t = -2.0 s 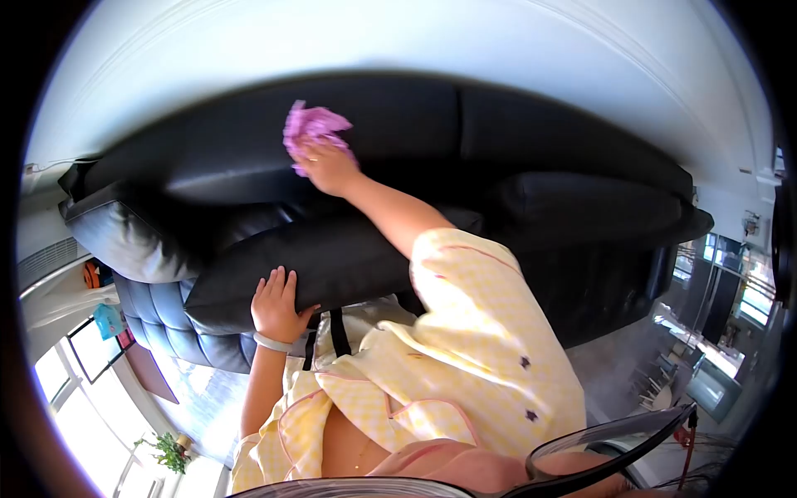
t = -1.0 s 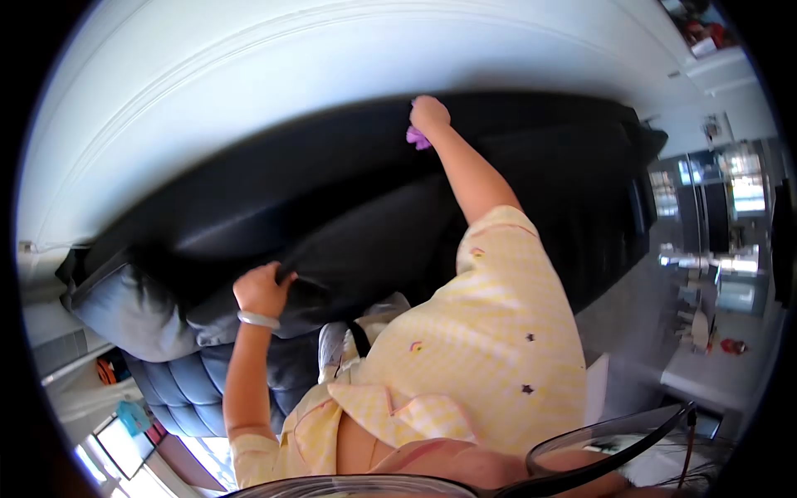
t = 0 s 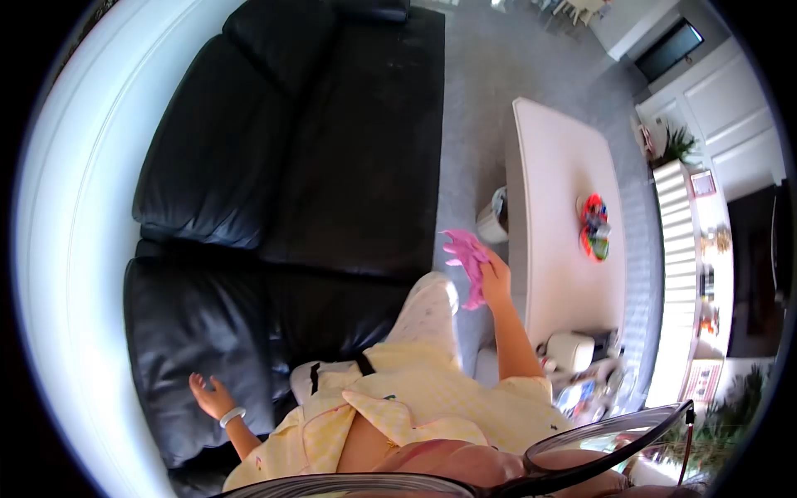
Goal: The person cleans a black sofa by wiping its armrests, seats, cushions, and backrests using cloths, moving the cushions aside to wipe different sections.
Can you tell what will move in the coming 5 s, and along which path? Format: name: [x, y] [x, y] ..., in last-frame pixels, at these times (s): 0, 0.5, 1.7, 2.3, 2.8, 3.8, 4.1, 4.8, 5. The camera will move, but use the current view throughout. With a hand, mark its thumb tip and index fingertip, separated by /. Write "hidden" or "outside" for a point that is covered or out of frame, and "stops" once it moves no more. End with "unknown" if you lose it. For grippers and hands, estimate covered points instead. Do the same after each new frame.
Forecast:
pink cleaning cloth: [468, 261] [576, 266] [532, 40] outside [155, 146] [163, 156] [228, 53] [221, 56] [201, 86]
black leather sofa cushion: [212, 149] [212, 149] [212, 149] [212, 149] [256, 143] [239, 150] [243, 123] [245, 121] [252, 108]
left hand: [211, 374]/[194, 367] [242, 324]/[214, 304] [329, 25]/[313, 11] [166, 116]/[142, 132] [209, 146]/[190, 165] [213, 165]/[196, 189] [200, 159]/[190, 177] [192, 168]/[190, 175] [198, 142]/[199, 145]
right hand: [486, 261]/[478, 245] [585, 250]/[574, 246] [527, 37]/[515, 35] outside [155, 128]/[154, 128] [172, 159]/[166, 162] [220, 61]/[220, 57] [215, 62]/[217, 59] [201, 87]/[198, 87]

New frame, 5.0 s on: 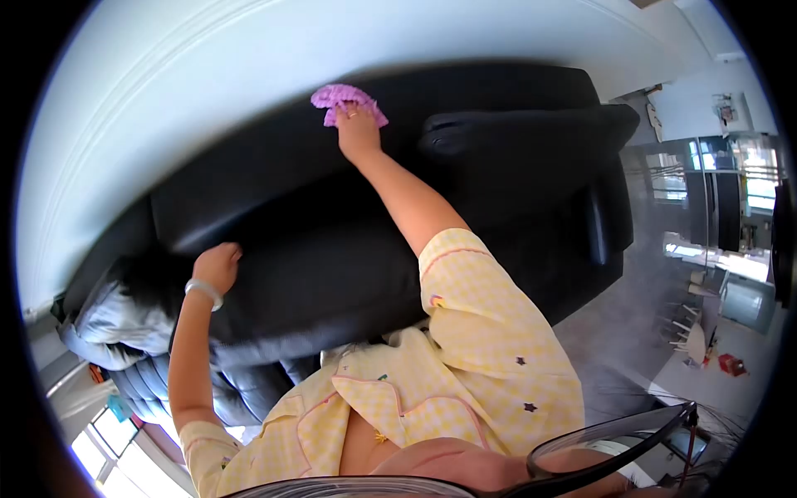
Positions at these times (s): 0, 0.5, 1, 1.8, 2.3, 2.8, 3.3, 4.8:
pink cleaning cloth: [345, 101] [505, 43] [439, 68] [536, 66] [578, 110] [465, 127] [484, 82] [559, 113]
black leather sofa cushion: [318, 284] [228, 253] stops
left hand: [227, 259]/[229, 260] [350, 109]/[335, 94] [335, 123]/[321, 104] stops
right hand: [341, 106]/[343, 95] [500, 19]/[486, 21] [455, 80]/[443, 68] [541, 68]/[538, 64] [560, 99]/[573, 107] [432, 127]/[457, 122] [471, 94]/[466, 77] [552, 105]/[554, 111]

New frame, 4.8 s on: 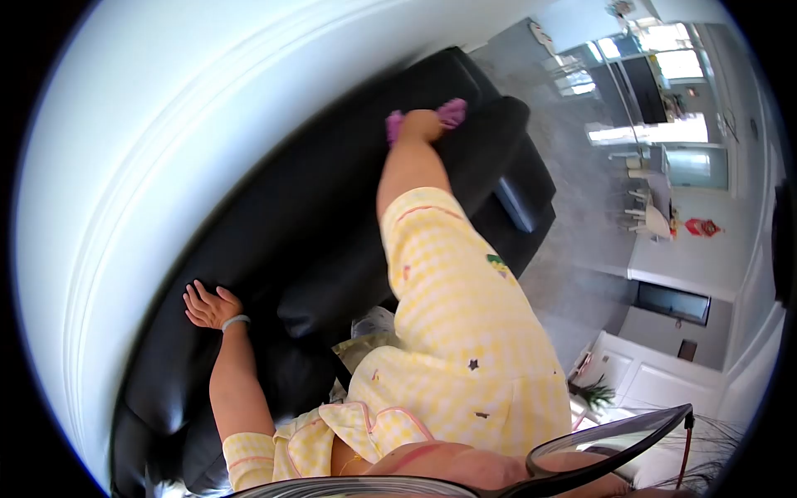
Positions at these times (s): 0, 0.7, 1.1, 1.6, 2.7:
pink cleaning cloth: [430, 118] [482, 372] [465, 439] [523, 421] hidden
left hand: [216, 283]/[195, 276] [212, 263]/[195, 260] [477, 351]/[476, 338] [547, 356]/[543, 347] [711, 277]/[716, 276]
right hand: [419, 113]/[423, 117] [499, 377]/[494, 370] [475, 450]/[473, 444] [531, 422]/[523, 420] [605, 344]/[602, 341]

